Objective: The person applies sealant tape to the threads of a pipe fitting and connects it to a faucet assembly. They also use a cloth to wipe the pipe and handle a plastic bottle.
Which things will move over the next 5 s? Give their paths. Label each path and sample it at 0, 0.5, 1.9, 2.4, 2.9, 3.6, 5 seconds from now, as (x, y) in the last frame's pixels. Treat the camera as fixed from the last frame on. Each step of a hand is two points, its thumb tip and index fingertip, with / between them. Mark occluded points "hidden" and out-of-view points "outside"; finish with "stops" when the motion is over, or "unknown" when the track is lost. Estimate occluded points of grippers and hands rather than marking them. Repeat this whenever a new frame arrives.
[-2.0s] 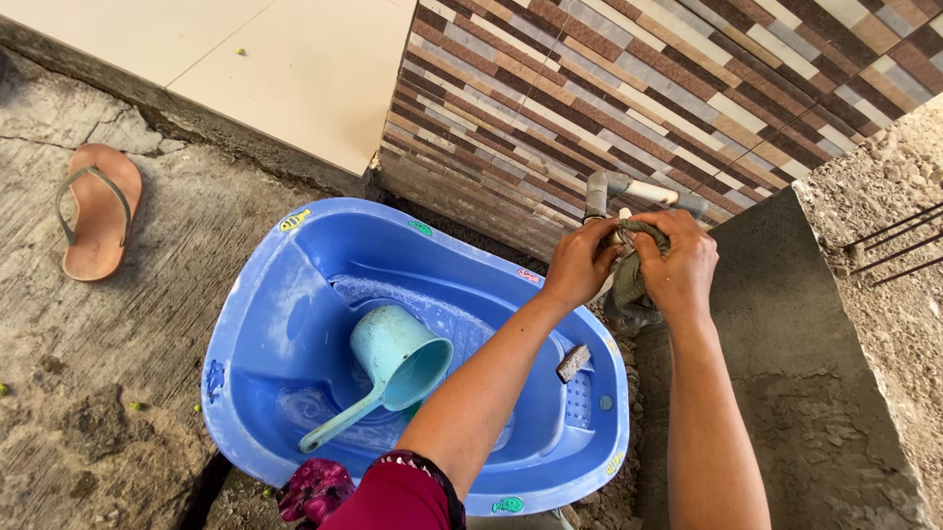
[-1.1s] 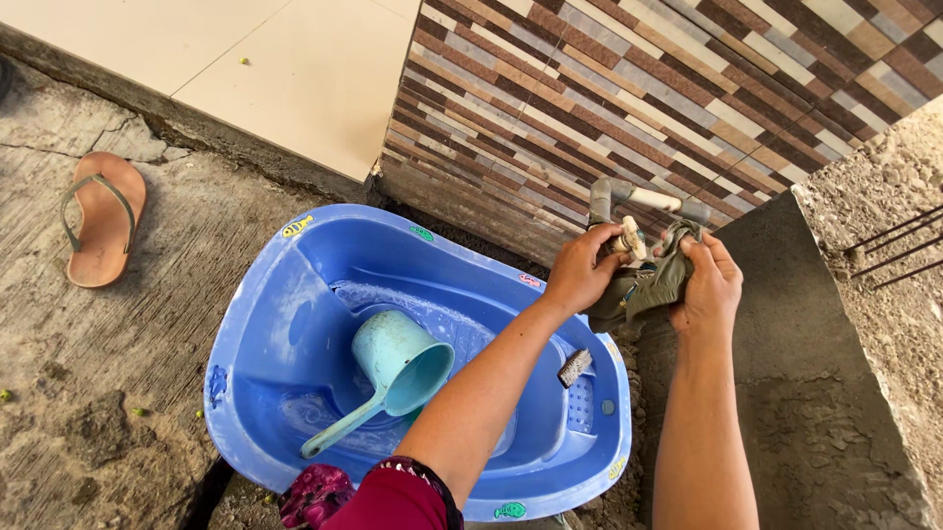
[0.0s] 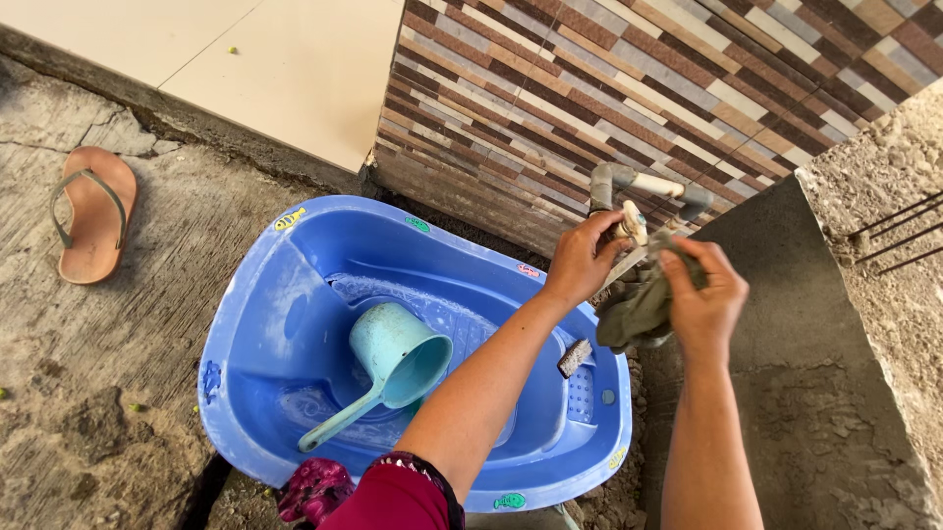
olive green cloth: (642, 305) (640, 270) (639, 280) (629, 267) (680, 290) (644, 269) (651, 282)
white plastic faucet: (628, 227) (624, 229) (631, 225) (631, 218) (637, 224) (628, 250) (634, 240)
left hand: (630, 243)/(627, 216) (627, 240)/(623, 214) (621, 242)/(623, 213) (620, 237)/(619, 209) (623, 241)/(631, 213) (606, 265)/(635, 231) (609, 260)/(631, 233)
right hand: (666, 257)/(670, 243) (641, 212)/(635, 200) (657, 234)/(660, 219) (644, 206)/(644, 192) (685, 240)/(687, 226) (656, 226)/(657, 217) (653, 236)/(651, 216)

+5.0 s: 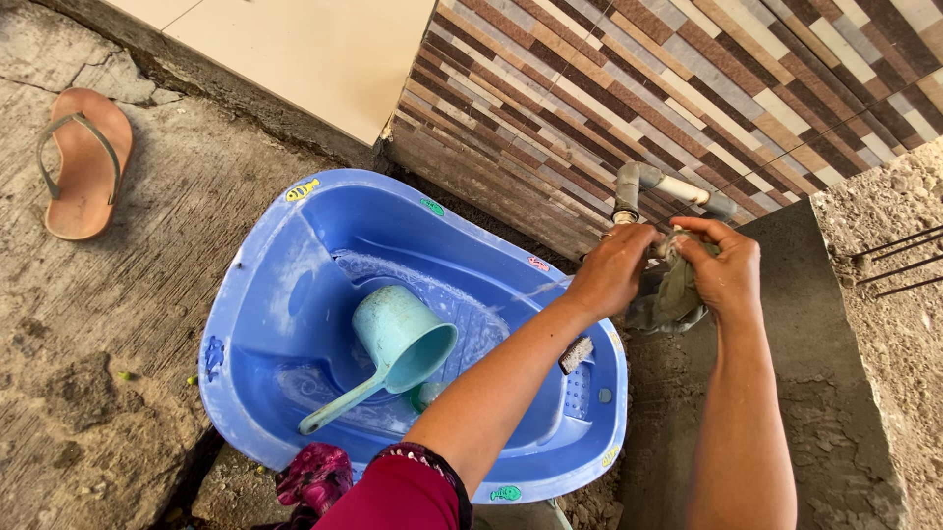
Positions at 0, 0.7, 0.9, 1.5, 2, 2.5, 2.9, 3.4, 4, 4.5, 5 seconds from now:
olive green cloth: (670, 291) (683, 306) (683, 311) (678, 302) (694, 309) (682, 296) (677, 291) (687, 310) (679, 292) (705, 301) (680, 302)
left hand: (630, 265)/(657, 241) (641, 229)/(653, 208) (640, 232)/(611, 206) (646, 244)/(611, 232) (651, 246)/(634, 241) (644, 242)/(635, 239) (648, 245)/(635, 241) (649, 247)/(635, 244) (648, 248)/(637, 244) (647, 243)/(641, 241) (639, 238)/(642, 242)
right hand: (678, 245)/(678, 224) (707, 245)/(700, 234) (710, 251)/(699, 246) (706, 238)/(701, 248) (691, 272)/(694, 263) (680, 245)/(687, 238) (692, 232)/(700, 232) (684, 268)/(689, 258) (679, 231)/(690, 227) (737, 248)/(738, 243) (682, 256)/(686, 248)

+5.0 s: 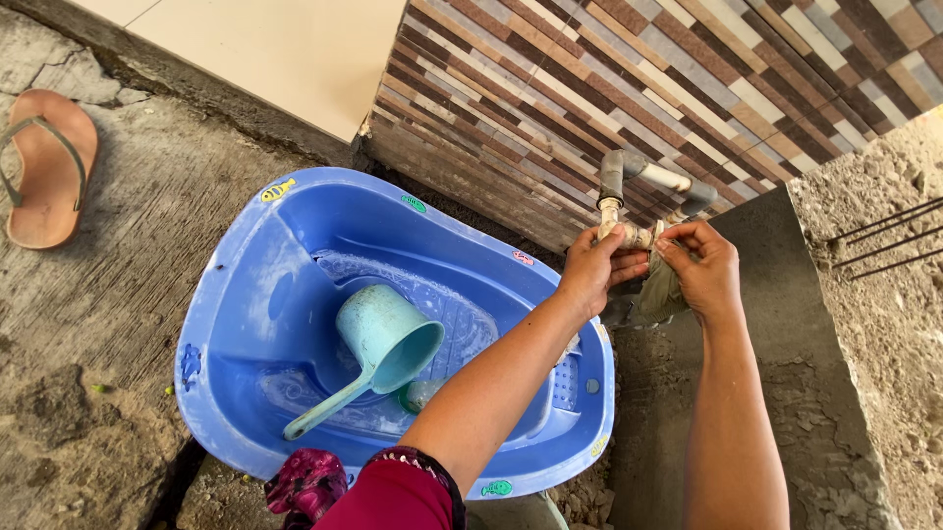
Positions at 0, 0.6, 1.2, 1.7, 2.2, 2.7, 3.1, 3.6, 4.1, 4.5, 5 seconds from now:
olive green cloth: (659, 290) (662, 270) (643, 291) (678, 285) (650, 296) (649, 289) (665, 266) (658, 296) (664, 281) (680, 259) (652, 288)
right hand: (659, 244)/(663, 236) (667, 216)/(677, 216) (684, 246)/(686, 256) (659, 282)/(704, 272) (665, 278)/(660, 254) (657, 231)/(653, 219) (684, 231)/(707, 219) (665, 279)/(670, 257) (675, 243)/(678, 227) (692, 225)/(701, 210) (657, 281)/(662, 260)

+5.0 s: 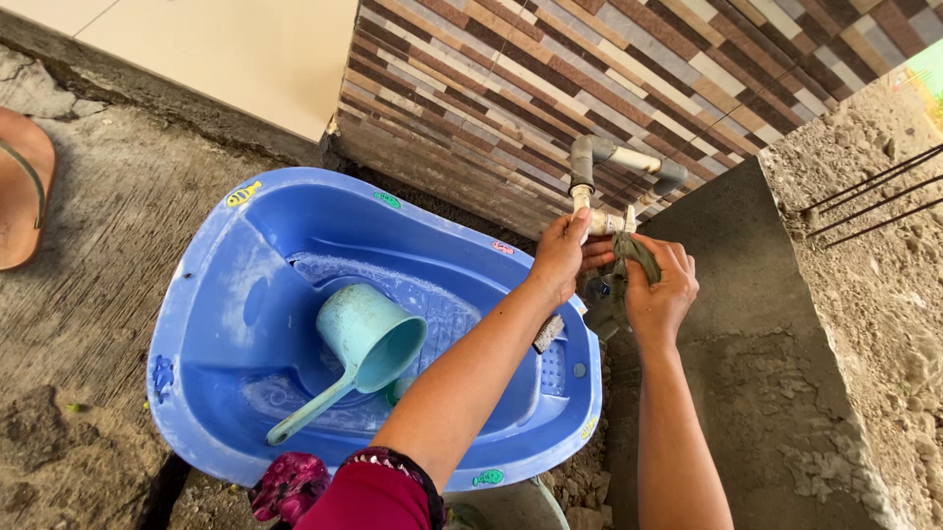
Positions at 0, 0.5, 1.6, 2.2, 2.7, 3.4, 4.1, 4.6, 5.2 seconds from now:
olive green cloth: (628, 269) (622, 267) (616, 275) (653, 275) (637, 247) (637, 283) (623, 210) (645, 261) (610, 251)
left hand: (583, 209)/(597, 220) (578, 212)/(592, 220) (584, 210)/(591, 220) (588, 214)/(594, 222) (589, 221)/(598, 224) stops
right hand: (632, 262)/(636, 241) (636, 223)/(644, 207) (625, 262)/(641, 248) (658, 264)/(672, 251) (636, 220)/(648, 213) (643, 254)/(656, 226) (628, 212)/(626, 199) (654, 220)/(655, 208) (611, 217)/(617, 204)

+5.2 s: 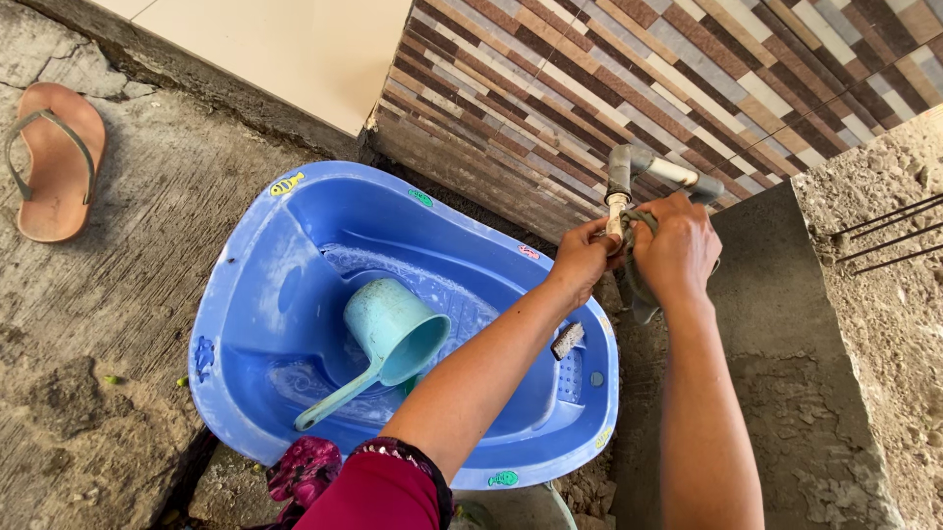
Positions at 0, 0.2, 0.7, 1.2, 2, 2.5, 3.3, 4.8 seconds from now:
olive green cloth: (637, 262) (645, 260) (662, 249) (622, 257) (674, 250) (628, 261) (661, 246) (680, 232)
right hand: (639, 228)/(646, 215) (635, 214)/(644, 203) (672, 204)/(681, 193) (622, 226)/(631, 213) (695, 217)/(700, 209) (640, 233)/(648, 220) (666, 210)/(672, 199) (687, 196)/(694, 190)

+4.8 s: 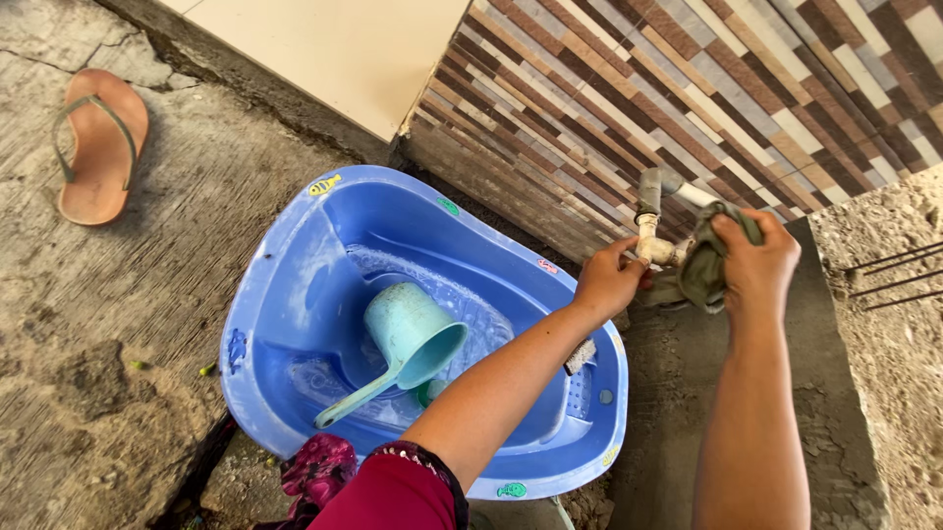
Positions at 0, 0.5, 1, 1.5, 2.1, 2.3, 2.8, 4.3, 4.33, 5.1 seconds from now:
olive green cloth: (707, 262) (657, 279) (664, 283) (700, 270) (647, 275) (651, 262) (646, 229) (656, 246) (656, 247) (692, 239)
white plastic faucet: (656, 249) (643, 245) (643, 247) (653, 251) (632, 255) (634, 252) (634, 249) (640, 243) (640, 243) (641, 266)
right hand: (717, 227)/(725, 222) (669, 264)/(678, 254) (671, 240)/(685, 229) (707, 228)/(714, 216) (646, 248)/(658, 234) (646, 236)/(659, 223) (648, 225)/(659, 209) (659, 225)/(670, 212) (662, 223)/(673, 211) (701, 212)/(719, 196)

